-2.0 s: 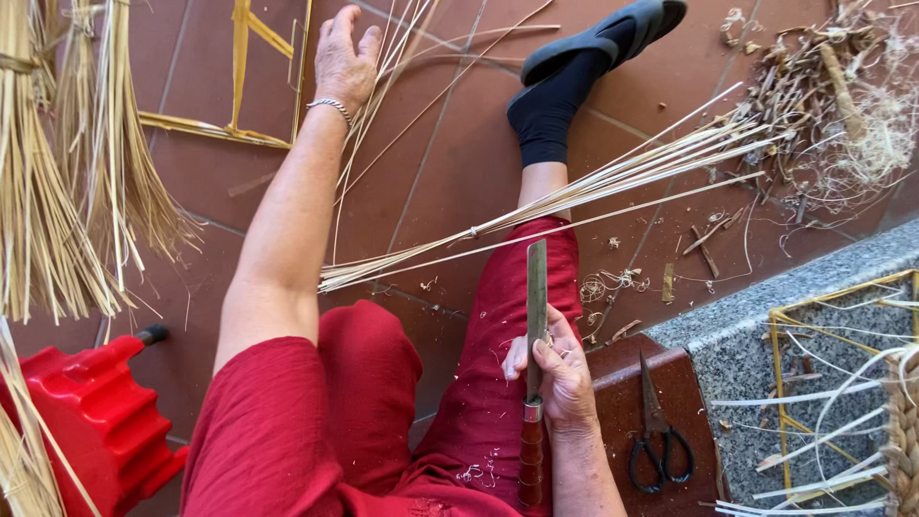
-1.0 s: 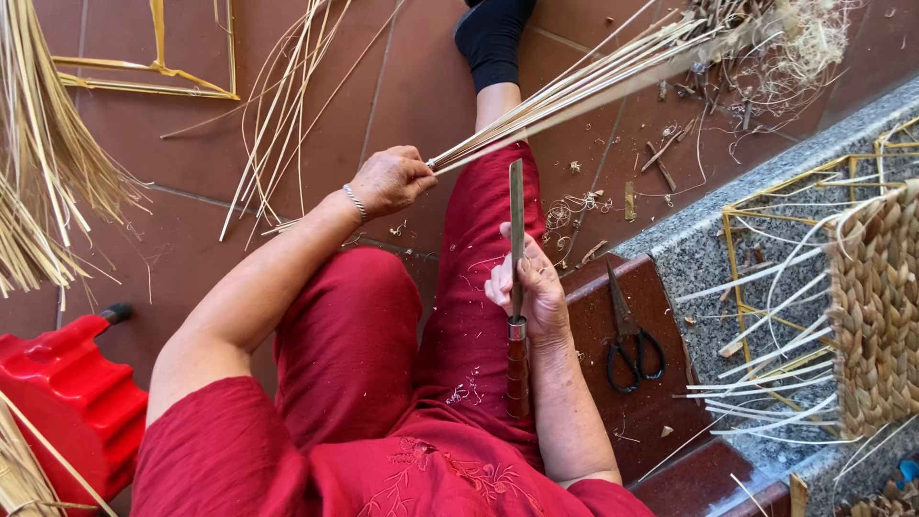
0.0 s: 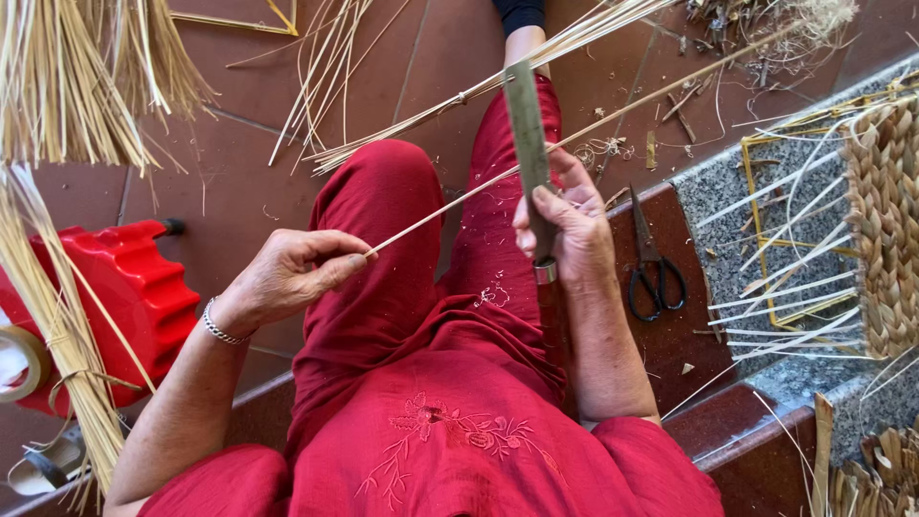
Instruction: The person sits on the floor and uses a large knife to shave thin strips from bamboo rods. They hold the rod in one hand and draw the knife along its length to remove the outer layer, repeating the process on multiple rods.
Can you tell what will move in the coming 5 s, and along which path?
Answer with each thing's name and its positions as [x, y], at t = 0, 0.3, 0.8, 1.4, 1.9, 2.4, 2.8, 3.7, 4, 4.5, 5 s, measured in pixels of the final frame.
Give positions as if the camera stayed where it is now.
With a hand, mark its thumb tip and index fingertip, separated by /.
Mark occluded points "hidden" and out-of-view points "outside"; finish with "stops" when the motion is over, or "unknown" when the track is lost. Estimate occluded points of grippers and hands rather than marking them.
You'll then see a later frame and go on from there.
large cleaver knife with wooden handle: [538, 208] [473, 237] [442, 256] [449, 248] [453, 241] [471, 223] [431, 250] [440, 251] [458, 237] [474, 224] [504, 203]
single thin bamboo strip: [589, 129] [538, 118] [536, 131] [530, 155] [528, 151] [534, 161] [530, 140] [532, 149] [526, 166] [528, 173] [537, 179]
left hand: [360, 261]/[373, 253] [379, 264]/[384, 253] [396, 272]/[402, 260] [354, 302]/[360, 288] [354, 308]/[358, 291] [335, 300]/[341, 288] [394, 254]/[400, 237] [396, 262]/[401, 251] [389, 273]/[393, 261] [359, 294]/[365, 279] [328, 307]/[336, 292]
right hand: [538, 188]/[538, 147] [472, 234]/[459, 191] [442, 257]/[435, 226] [451, 249]/[446, 222] [455, 241]/[452, 213] [473, 223]/[470, 200] [429, 251]/[431, 224] [437, 254]/[434, 231] [460, 236]/[458, 215] [475, 225]/[478, 205] [508, 204]/[515, 186]

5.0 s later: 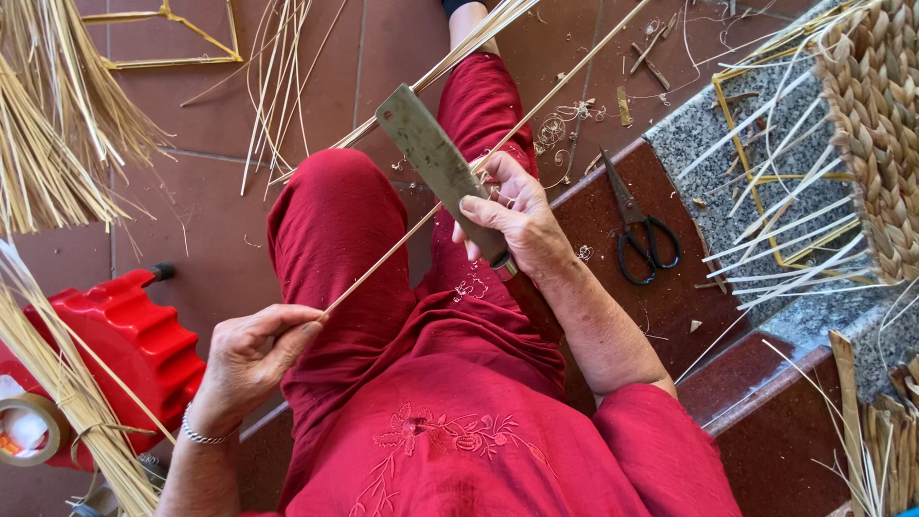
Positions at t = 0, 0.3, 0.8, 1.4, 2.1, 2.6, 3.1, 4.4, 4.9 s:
large cleaver knife with wooden handle: [465, 198] [474, 190] [420, 243] [477, 204] [427, 252] [417, 259] [444, 235] [520, 197] [502, 233]
single thin bamboo strip: [474, 172] [452, 197] [382, 261] [353, 292] [364, 260] [383, 266] [360, 292] [307, 290] [254, 287]
left hand: [312, 329]/[317, 314] [296, 324]/[307, 310] [356, 291]/[358, 281] [321, 322]/[326, 311] [351, 275]/[360, 272] [367, 289]/[374, 282] [342, 315]/[353, 308] [309, 293]/[311, 275] [407, 236]/[399, 197]
right hand: [469, 199]/[474, 178] [479, 195]/[483, 171] [424, 246]/[425, 224] [482, 203]/[486, 183] [440, 253]/[421, 214] [426, 256]/[417, 233] [453, 229]/[447, 205] [526, 184]/[511, 144] [507, 200]/[480, 157]

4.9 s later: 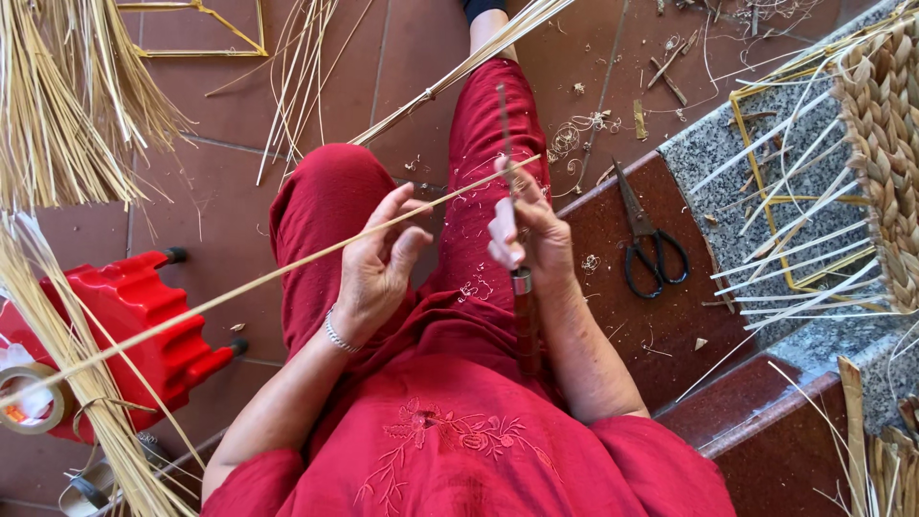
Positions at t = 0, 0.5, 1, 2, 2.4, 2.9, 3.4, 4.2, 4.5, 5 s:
large cleaver knife with wooden handle: [517, 237] [536, 235] [432, 259] [450, 237] [474, 221] [502, 204] [497, 205] [471, 222] [499, 204] [600, 159]
single thin bamboo strip: [273, 274] [381, 113] [546, 141] [535, 146] [530, 160] [528, 173] [509, 184] [419, 250] [393, 271] [335, 283]
left hand: [424, 234]/[418, 196] [396, 216]/[393, 181] [399, 252]/[409, 237] [376, 282]/[385, 268] [359, 301]/[366, 287] [317, 318]/[325, 304] [303, 327]/[314, 313] [365, 300]/[370, 285] [343, 317]/[348, 304] [299, 318]/[306, 306]
right hand: [523, 204]/[499, 161] [544, 217]/[525, 156] [440, 257]/[429, 226] [459, 234]/[455, 215] [481, 223]/[479, 204] [510, 205]/[511, 190] [511, 204]/[510, 192] [478, 226]/[475, 209] [503, 205]/[504, 192] [610, 142]/[606, 135]

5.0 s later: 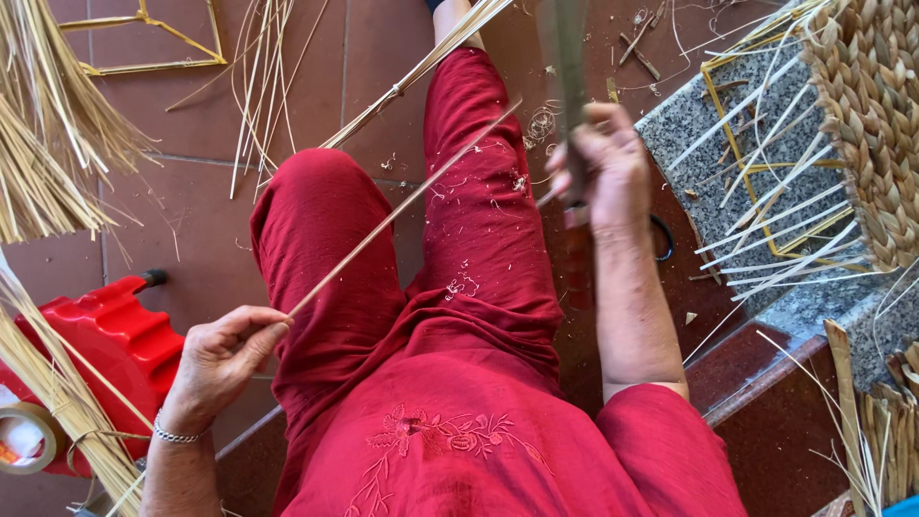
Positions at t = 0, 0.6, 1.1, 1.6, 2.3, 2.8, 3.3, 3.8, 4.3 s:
large cleaver knife with wooden handle: [574, 144] [439, 221] [415, 269] [431, 249] [448, 233] [508, 186] [541, 170] [552, 164] [586, 135]
single thin bamboo strip: [316, 290] [495, 124] [497, 135] [503, 148] [505, 156] [507, 172] [499, 182] [489, 187] [457, 201]
left hand: [281, 330]/[288, 317] [371, 266]/[382, 263] [362, 285]/[372, 276] [363, 297]/[374, 289] [342, 321]/[354, 315] [304, 336]/[317, 327] [275, 337]/[289, 329] [266, 346]/[276, 338] [238, 348]/[250, 343]
right hand: [583, 126]/[579, 119] [453, 224]/[435, 190] [424, 265]/[408, 237] [440, 246]/[431, 225] [463, 230]/[458, 210] [515, 189]/[513, 167] [551, 170]/[554, 147] [559, 160]/[559, 141] [595, 130]/[597, 115]

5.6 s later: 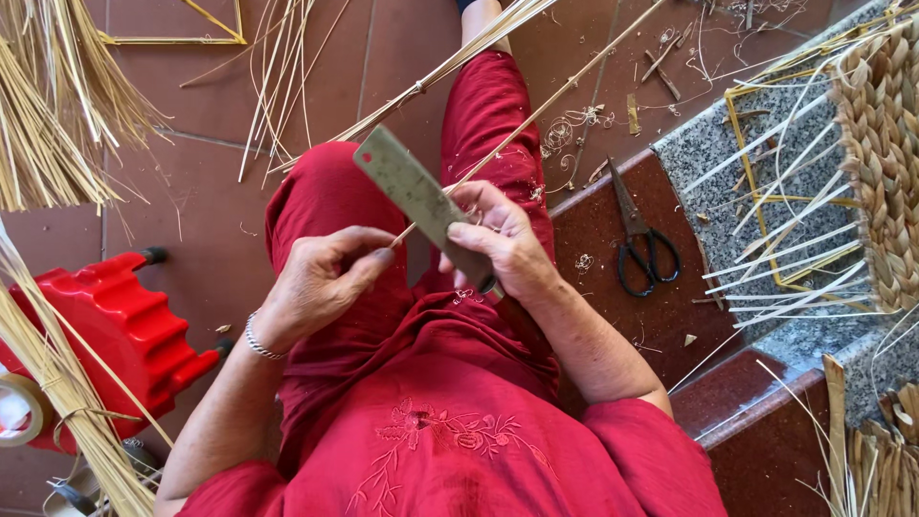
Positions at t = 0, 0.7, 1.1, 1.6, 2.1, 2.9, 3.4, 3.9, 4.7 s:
large cleaver knife with wooden handle: [449, 230] [451, 238] [481, 220] [529, 195] [438, 237] [494, 202] [573, 155] [629, 130] [603, 143]
single thin bamboo strip: [538, 112] [541, 144] [534, 156] [525, 180] [480, 179] [491, 196] [477, 203] [445, 225] [300, 34]
left hand: [385, 256]/[392, 241] [385, 283]/[395, 268] [369, 302]/[376, 287] [330, 323]/[338, 307] [396, 261]/[399, 245] [356, 300]/[363, 287] [313, 315]/[319, 302] [290, 322]/[298, 306] [268, 142]/[270, 129]
right hand: [456, 227]/[444, 196] [465, 234]/[457, 219] [487, 219]/[483, 209] [528, 198]/[527, 186] [444, 237]/[438, 215] [501, 203]/[501, 189] [561, 165]/[566, 148] [611, 139]/[619, 122] [614, 117]/[612, 86]

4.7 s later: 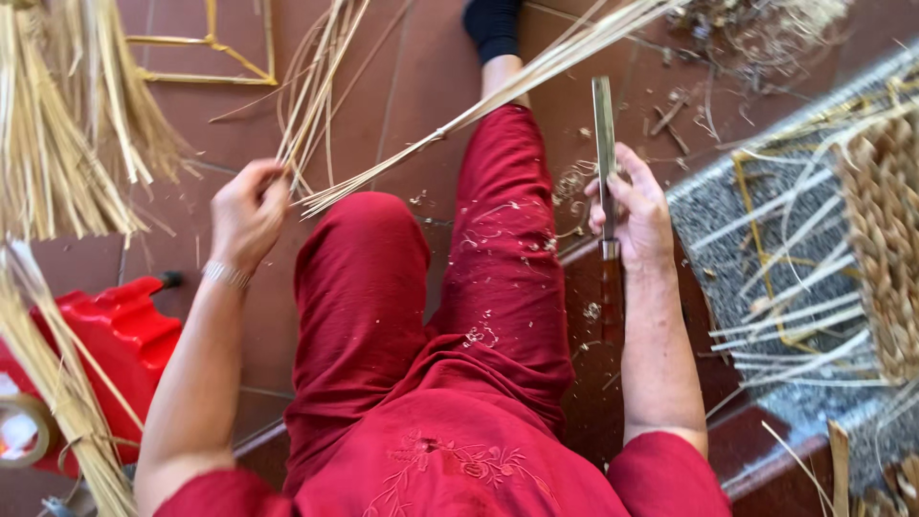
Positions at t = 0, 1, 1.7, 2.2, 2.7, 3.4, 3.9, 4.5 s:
large cleaver knife with wooden handle: [607, 208] [568, 224] [614, 261] [620, 325] stops
tied bundle of thin bamboo strips: [485, 108] [478, 93] [482, 59] [418, 195] [426, 203] [568, 207] [511, 272] [430, 314]
left hand: [280, 179]/[282, 166] [406, 163]/[400, 150] [389, 116]/[384, 115] [360, 134]/[345, 148] [352, 143]/[351, 142] [411, 191]/[406, 182] [417, 241]/[412, 217] [381, 257]/[389, 260]
right hand: [617, 176]/[616, 144] [574, 205]/[566, 190] [600, 258]/[626, 243] [519, 322]/[516, 303] [565, 181]/[569, 144] [615, 138]/[599, 121] [528, 185]/[530, 161] [473, 233]/[462, 223]

